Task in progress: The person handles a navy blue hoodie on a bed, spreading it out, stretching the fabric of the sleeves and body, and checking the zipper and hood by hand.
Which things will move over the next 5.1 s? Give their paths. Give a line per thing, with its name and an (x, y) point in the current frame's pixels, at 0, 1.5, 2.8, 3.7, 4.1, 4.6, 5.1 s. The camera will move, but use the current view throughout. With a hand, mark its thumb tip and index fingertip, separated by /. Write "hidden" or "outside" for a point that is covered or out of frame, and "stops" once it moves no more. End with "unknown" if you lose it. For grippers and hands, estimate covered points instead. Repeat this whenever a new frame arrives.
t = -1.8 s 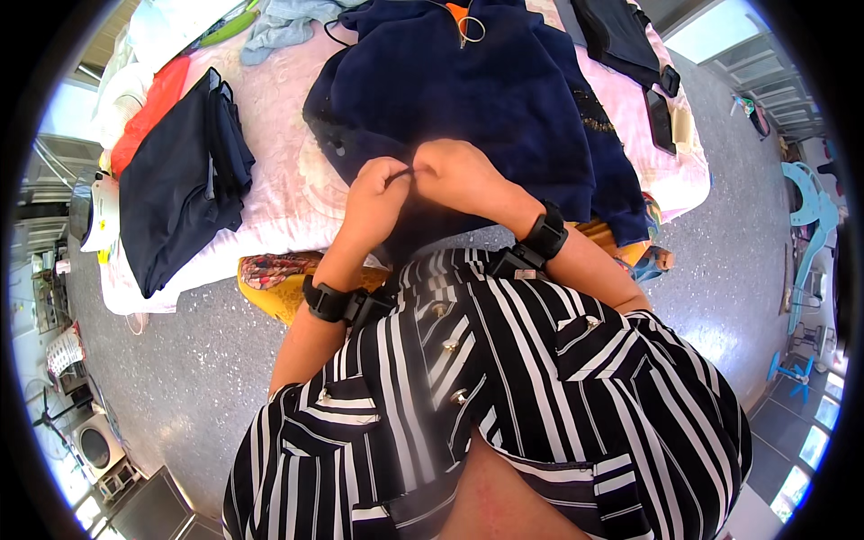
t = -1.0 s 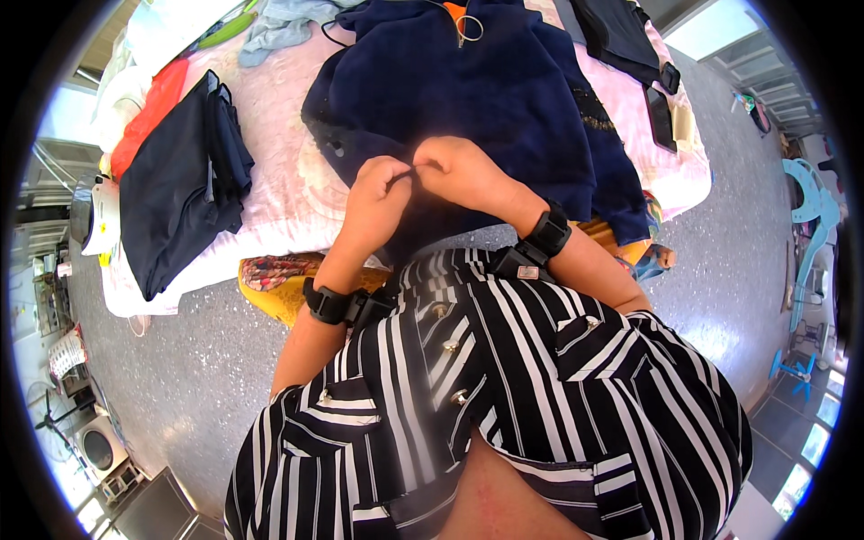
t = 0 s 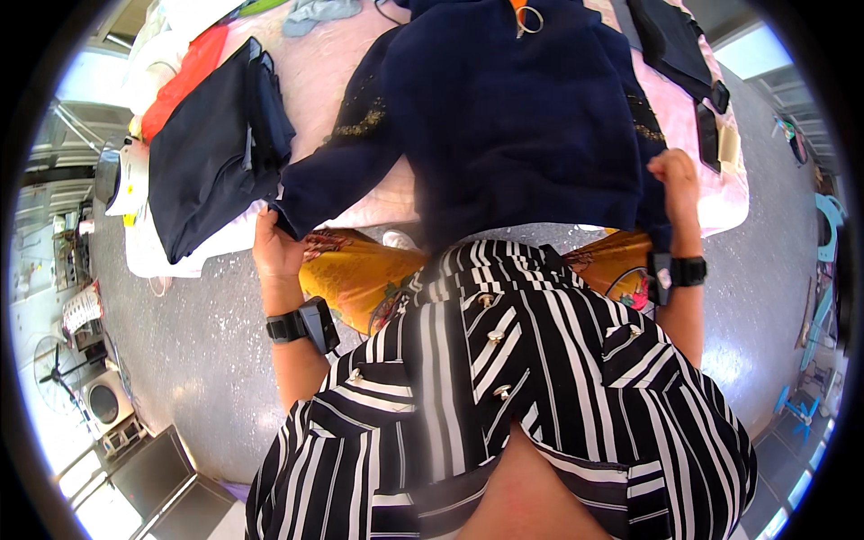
navy blue hoodie: (513, 115) (518, 122) (518, 122) (525, 105) (528, 108) (534, 106) (519, 77)
left hand: (273, 210)/(282, 195) (394, 155)/(400, 154) (261, 256)/(258, 254) (450, 230)/(465, 194) (451, 221)/(478, 194) (416, 183)/(427, 160) (409, 101)/(404, 96)
right hand: (668, 157)/(659, 163) (567, 187)/(563, 181) (546, 165)/(543, 157) (579, 203)/(576, 170) (586, 198)/(577, 174) (628, 182)/(621, 163) (630, 110)/(622, 112)

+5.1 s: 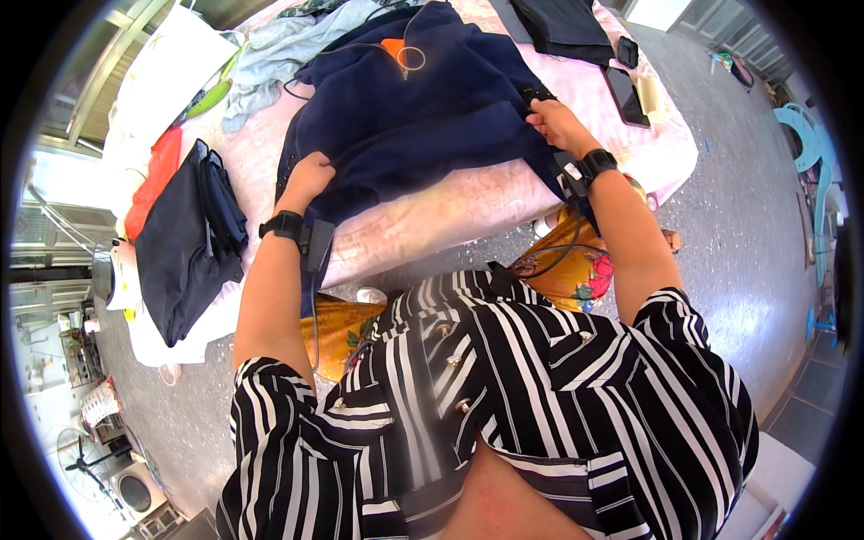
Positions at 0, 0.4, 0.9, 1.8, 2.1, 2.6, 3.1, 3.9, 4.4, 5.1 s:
left hand: (330, 169)/(327, 166) (333, 166)/(328, 161) (456, 144)/(449, 135) (423, 137)/(427, 146) (449, 152)/(443, 155) (458, 156)/(455, 158) (453, 150)/(451, 156) (455, 159)/(453, 157) (431, 143)/(433, 146) (454, 157)/(453, 159)
right hand: (530, 104)/(525, 109) (507, 114)/(511, 119) (516, 121)/(517, 128) stops

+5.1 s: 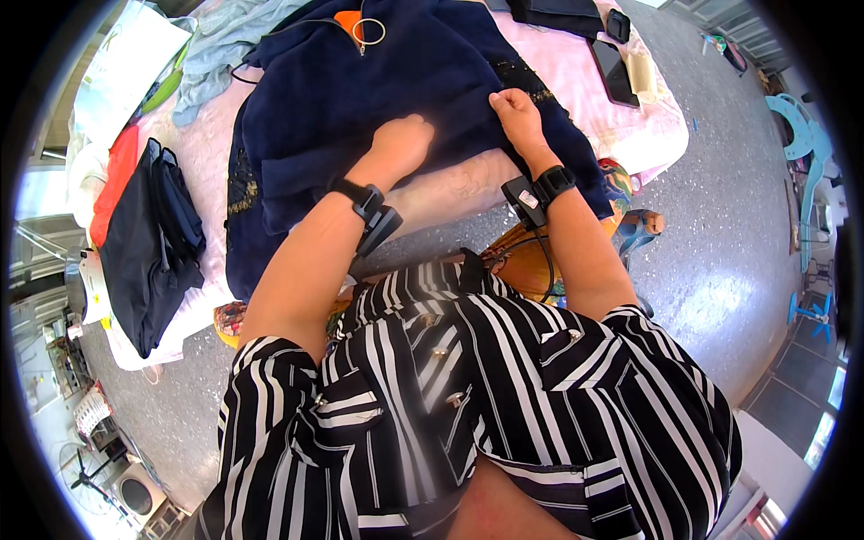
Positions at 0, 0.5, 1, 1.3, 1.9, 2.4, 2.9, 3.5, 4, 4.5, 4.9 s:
left hand: (419, 137)/(418, 140) (399, 128)/(400, 130) (414, 136)/(413, 140) (423, 135)/(422, 137) (413, 130)/(404, 127) (415, 146)/(407, 143) (419, 150)/(414, 138) (423, 143)/(419, 139) stops
right hand: (491, 98)/(494, 102) (491, 97)/(494, 102) (490, 96)/(494, 102) (489, 96)/(493, 102) (491, 97)/(496, 99) (434, 138)/(429, 127) (436, 144)/(436, 137) stops

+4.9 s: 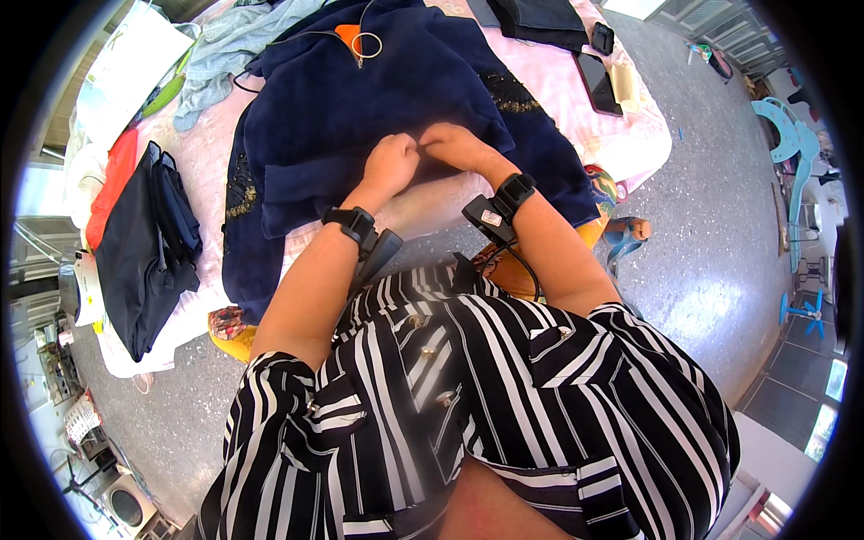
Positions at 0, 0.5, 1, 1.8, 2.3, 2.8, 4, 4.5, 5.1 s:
navy blue hoodie: (373, 105) (372, 104) (373, 105) (372, 107) (375, 112) (375, 112) (373, 119) (362, 117) (350, 124)
left hand: (411, 150)/(412, 149) (415, 151)/(411, 152) (407, 151)/(405, 152) (423, 172)/(421, 173) (427, 179)/(424, 174) (429, 183)/(427, 179) (430, 209)/(430, 201) (354, 193)/(352, 189) (307, 195)/(310, 198)
right hand: (429, 148)/(425, 146) (429, 150)/(423, 145) (430, 149)/(424, 145) (436, 164)/(428, 159) (446, 169)/(446, 167) (452, 175)/(457, 176) (448, 184)/(445, 177) (407, 163)/(405, 161) (321, 191)/(321, 186)

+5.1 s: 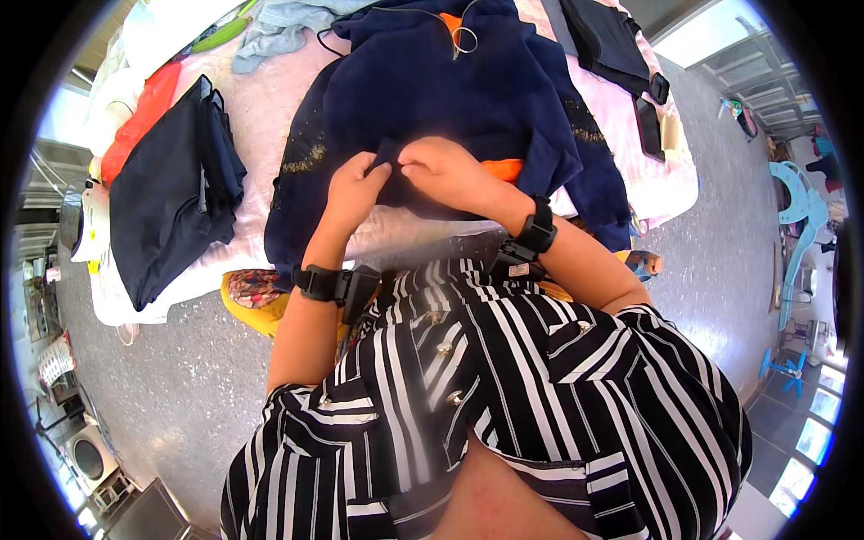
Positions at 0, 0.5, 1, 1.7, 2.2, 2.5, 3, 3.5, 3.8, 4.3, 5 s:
left hand: (383, 168)/(383, 172) (400, 176)/(402, 179) (400, 174)/(410, 171) (407, 181)/(410, 178) (395, 176)/(406, 169) (397, 177)/(411, 170) (403, 180)/(415, 175) (398, 179)/(412, 172) stops
right hand: (411, 168)/(409, 162) (419, 170)/(421, 170) (429, 169)/(433, 170) (423, 173)/(430, 174) (427, 176)/(431, 176) (424, 173)/(425, 173) (425, 174)/(427, 172) (425, 172)/(426, 170) (419, 177)/(421, 173) (424, 174)/(430, 176) (422, 168)/(424, 170)

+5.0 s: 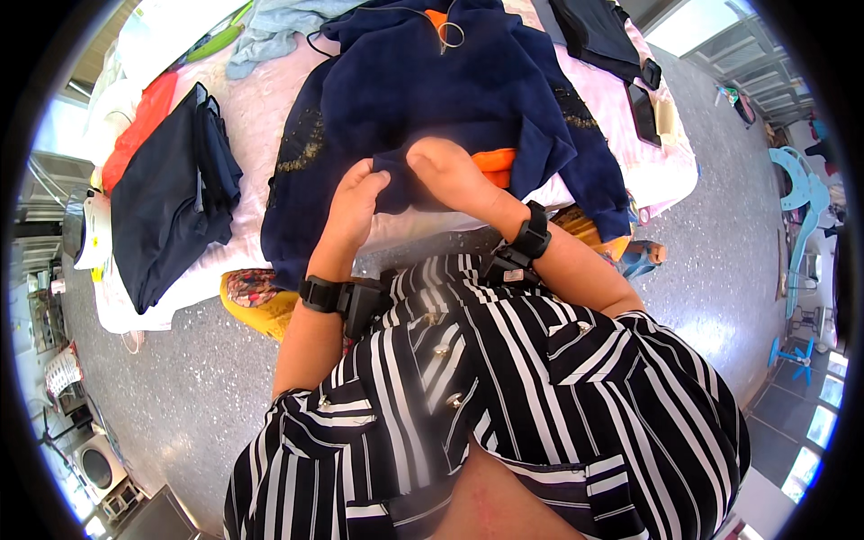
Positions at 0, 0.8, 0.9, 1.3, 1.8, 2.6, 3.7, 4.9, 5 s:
navy blue hoodie: (437, 107) (438, 106) (438, 106) (438, 105) (438, 105) (437, 106) (443, 96) (447, 89) (448, 89)
left hand: (386, 173)/(399, 164) (386, 175)/(398, 167) (387, 174)/(399, 166) (387, 173)/(400, 164) (389, 177)/(402, 166) (392, 184)/(405, 175) (402, 181)/(406, 181) (399, 168)/(399, 168) (394, 164)/(394, 168)
right hand: (412, 159)/(414, 160) (410, 170)/(413, 165) (409, 170)/(411, 165) (417, 155)/(420, 159) (418, 158)/(417, 158) (419, 178)/(419, 177) (422, 173)/(425, 171) (428, 159)/(429, 155) (428, 162)/(431, 162)

